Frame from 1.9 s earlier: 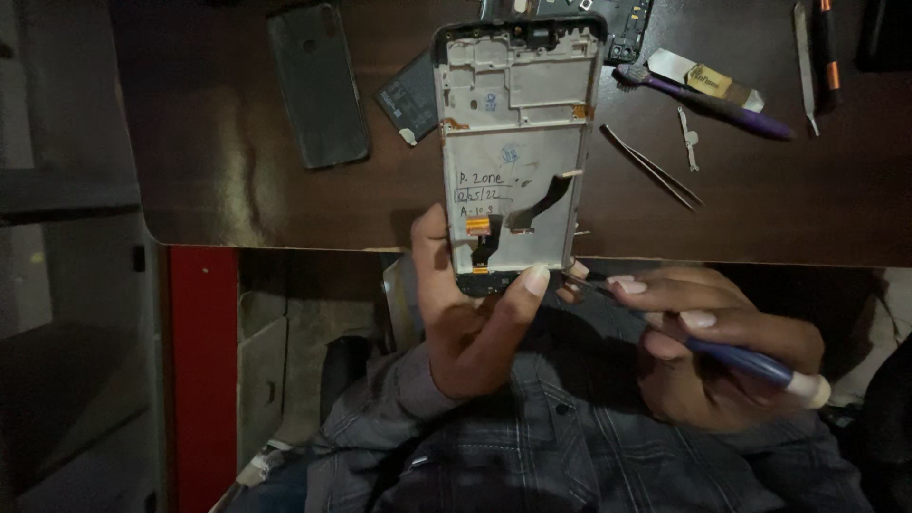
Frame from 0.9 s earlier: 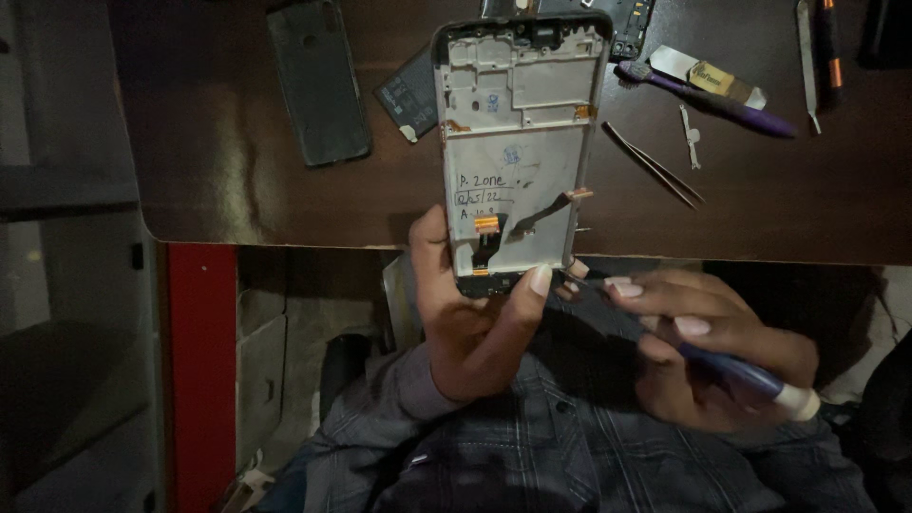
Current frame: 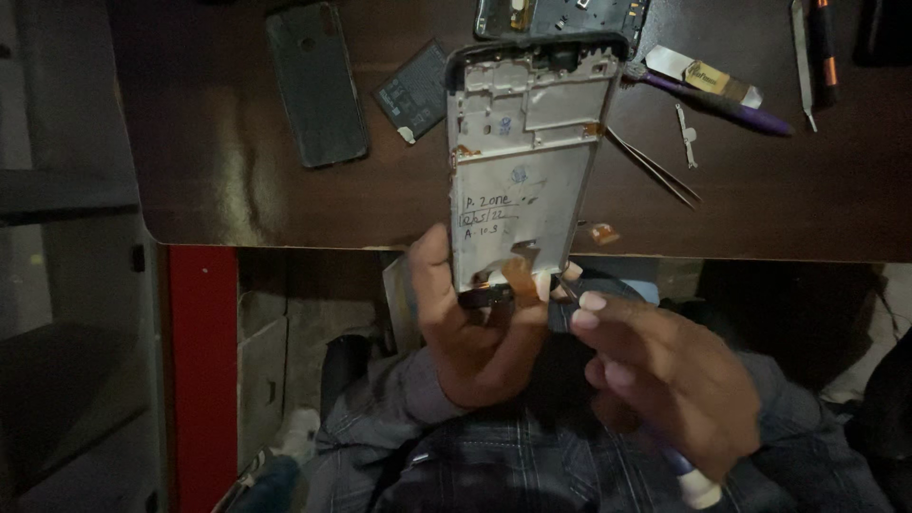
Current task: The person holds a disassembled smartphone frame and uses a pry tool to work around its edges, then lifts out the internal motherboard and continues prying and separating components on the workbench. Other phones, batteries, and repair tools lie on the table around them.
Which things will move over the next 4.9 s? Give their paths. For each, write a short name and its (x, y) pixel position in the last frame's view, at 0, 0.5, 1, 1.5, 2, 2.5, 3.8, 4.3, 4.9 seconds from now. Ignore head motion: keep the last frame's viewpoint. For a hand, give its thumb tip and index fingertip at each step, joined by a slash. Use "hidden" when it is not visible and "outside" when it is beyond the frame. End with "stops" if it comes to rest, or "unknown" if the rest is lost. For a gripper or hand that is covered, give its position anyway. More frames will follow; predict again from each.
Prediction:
smartphone frame with ribbon cables: (524, 177) (511, 163) (519, 161) (526, 163) (545, 173) (554, 176) (554, 180) (558, 184) (575, 187)
blue screwdriver with white cap: (657, 442) (817, 393) (610, 245) (686, 247) (699, 269) (687, 295) (687, 310) (674, 322) (683, 317)
left hand: (532, 292)/(477, 221) (522, 272)/(479, 196) (518, 279)/(475, 201) (510, 278)/(476, 195) (521, 287)/(493, 203) (528, 288)/(502, 203) (539, 302)/(498, 199) (545, 304)/(504, 203) (562, 320)/(517, 201)
right hand: (593, 350)/(615, 335) (676, 323)/(688, 280) (572, 280)/(561, 247) (609, 275)/(606, 260) (608, 273)/(612, 246) (593, 275)/(600, 243) (590, 285)/(600, 249) (597, 319)/(597, 249) (593, 277)/(611, 247)

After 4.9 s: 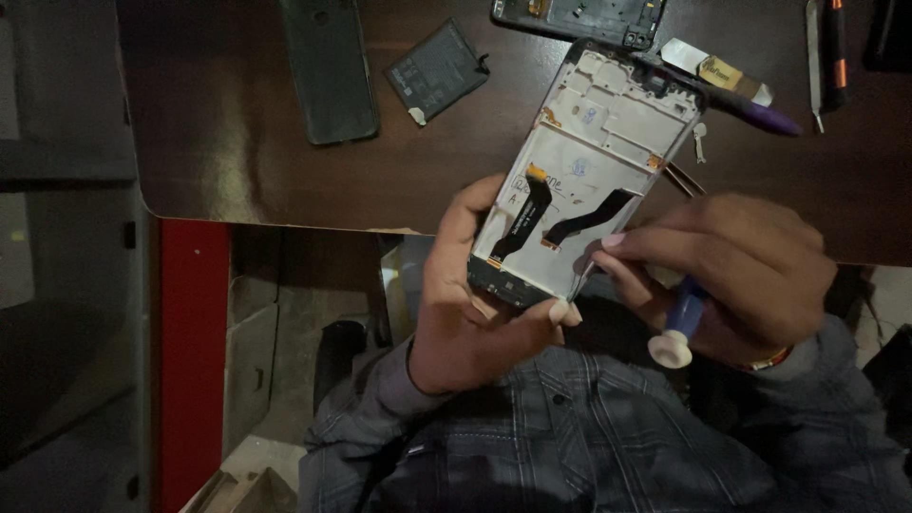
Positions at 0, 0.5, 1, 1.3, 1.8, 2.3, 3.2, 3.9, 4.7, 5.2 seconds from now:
smartphone frame with ribbon cables: (584, 177) (590, 184) (590, 178) (590, 176) (555, 160) (554, 154) (554, 157) (563, 157) (571, 160) (558, 161)
blue screwdriver with white cap: (687, 309) (686, 327) (688, 320) (696, 318) (649, 245) (692, 207) (688, 303) (688, 343) (691, 348) (719, 315)
left hand: (565, 309)/(524, 189) (563, 318)/(520, 193) (568, 310)/(528, 181) (567, 308)/(532, 177) (544, 264)/(517, 151) (544, 243)/(528, 149) (545, 258)/(527, 151) (556, 272)/(515, 163) (565, 282)/(505, 171) (551, 270)/(502, 168)
right hand: (597, 268)/(618, 237) (600, 276)/(625, 254) (604, 278)/(624, 246) (617, 274)/(631, 247) (590, 212)/(610, 204) (644, 221)/(654, 192) (650, 302)/(653, 280) (625, 333)/(634, 299) (625, 325)/(637, 302) (663, 304)/(674, 278)

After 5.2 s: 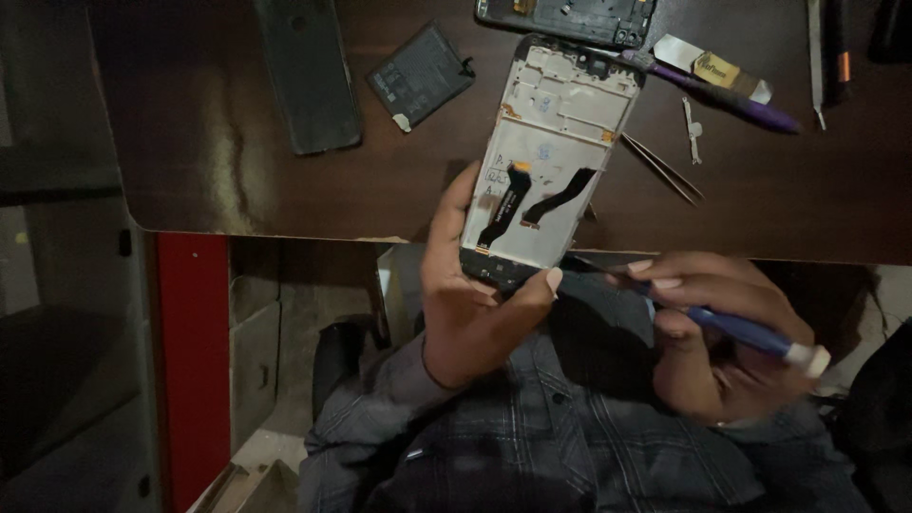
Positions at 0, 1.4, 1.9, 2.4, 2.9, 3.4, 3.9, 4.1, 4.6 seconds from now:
smartphone frame with ribbon cables: (550, 162) (543, 169) (545, 169) (546, 168) (548, 172) (524, 164) (516, 162) (514, 162) (522, 174)
blue screwdriver with white cap: (715, 321) (691, 332) (690, 338) (652, 388) (656, 392) (726, 180) (573, 205) (552, 217) (653, 245)
left hand: (545, 274)/(493, 171) (539, 277)/(495, 169) (540, 275)/(499, 168) (541, 274)/(504, 165) (550, 273)/(504, 168) (528, 269)/(481, 162) (520, 263)/(474, 157) (516, 262)/(470, 156) (516, 278)/(479, 168)
right hand: (658, 310)/(669, 282) (640, 324)/(654, 299) (635, 327)/(651, 302) (605, 369)/(604, 325) (604, 374)/(600, 325) (669, 194)/(660, 182) (548, 262)/(540, 183) (551, 246)/(534, 203) (639, 240)/(612, 184)

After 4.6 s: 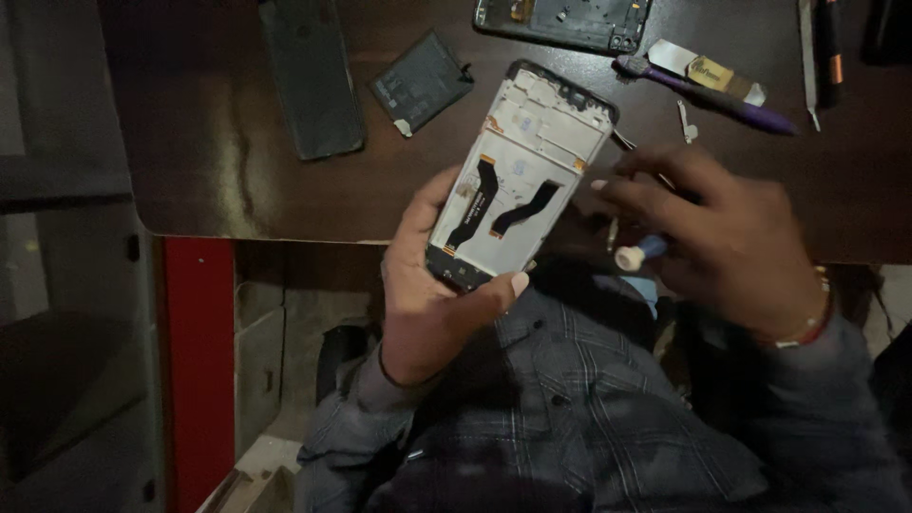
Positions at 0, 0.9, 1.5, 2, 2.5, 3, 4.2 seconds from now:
smartphone frame with ribbon cables: (522, 177) (542, 222) (547, 229) (545, 250) (547, 263) (551, 249) (552, 239)
blue screwdriver with white cap: (653, 247) (706, 267) (709, 285) (697, 301) (699, 268) (848, 152) (661, 276)
phone motherboard: hidden (660, 197) (677, 200) (634, 208) (613, 218) (639, 205) (638, 187)
left hand: (516, 279)/(479, 171) (528, 326)/(509, 203) (527, 331)/(512, 212) (531, 338)/(521, 219) (536, 343)/(525, 223) (528, 338)/(518, 220) (540, 331)/(523, 214)
right hand: (639, 242)/(610, 187) (705, 211)/(675, 151) (718, 220)/(681, 171) (715, 260)/(632, 203) (703, 224)/(596, 203) (741, 151)/(734, 120) (601, 290)/(595, 275)

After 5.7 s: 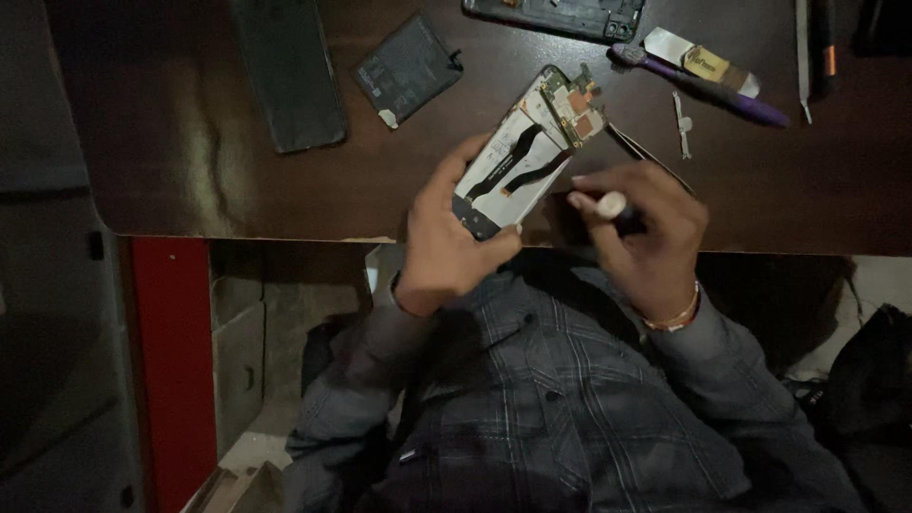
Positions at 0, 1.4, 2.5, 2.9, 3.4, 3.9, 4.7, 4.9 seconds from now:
smartphone frame with ribbon cables: (522, 157) (527, 140) stops
blue screwdriver with white cap: (624, 212) (561, 183) (703, 153) (642, 246) (605, 250) (603, 243) (608, 191) (599, 198)
phone motherboard: (576, 108) (595, 101) (594, 111) stops
left hand: (515, 227)/(494, 137) (482, 212)/(471, 165) (502, 226)/(514, 189) (503, 226)/(512, 189) (512, 228)/(511, 189) (512, 224)/(513, 187) (515, 209)/(511, 195) (510, 219)/(511, 191)
right hand: (578, 197)/(585, 180) (566, 193)/(548, 173) (674, 178)/(655, 166) (599, 237)/(611, 220) (566, 241)/(574, 222) (565, 236)/(573, 216) (574, 183)/(580, 172) (567, 186)/(575, 177)

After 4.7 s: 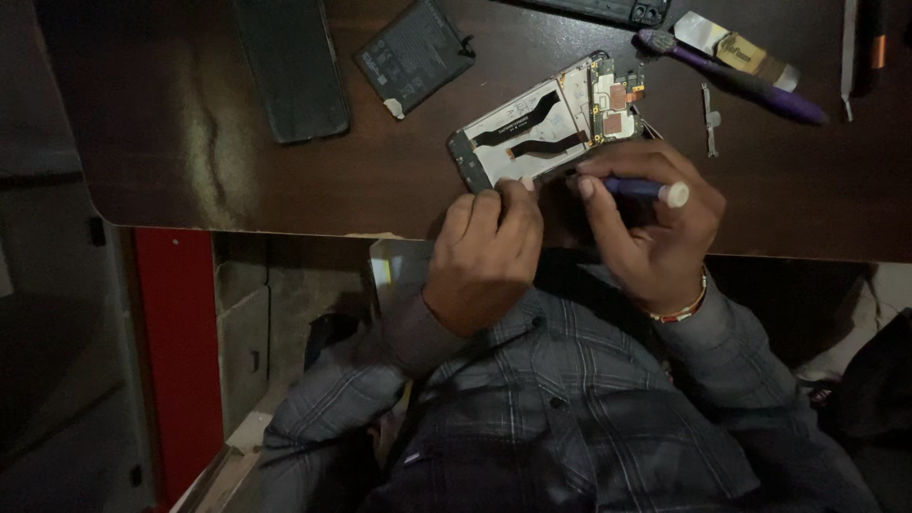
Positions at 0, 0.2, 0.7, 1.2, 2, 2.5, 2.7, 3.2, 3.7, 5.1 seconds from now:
blue screwdriver with white cap: (624, 187) (615, 193) (622, 197) (641, 208) (635, 203) (640, 210) (639, 211) (600, 247) (622, 232) (617, 229)
left hand: (525, 203)/(522, 188) (519, 212)/(522, 183) (528, 217)/(533, 176) (537, 207)/(538, 174) (534, 212)/(535, 175) (538, 210)/(534, 178) (535, 212)/(532, 177) (533, 211)/(530, 182) stops
right hand: (588, 177)/(595, 166) (581, 180)/(590, 171) (588, 184)/(598, 174) (609, 195)/(617, 187) (603, 186)/(612, 182) (604, 191)/(614, 184) (607, 189)/(615, 185) (574, 212)/(585, 203) (589, 204)/(598, 196) (591, 197)/(600, 193)

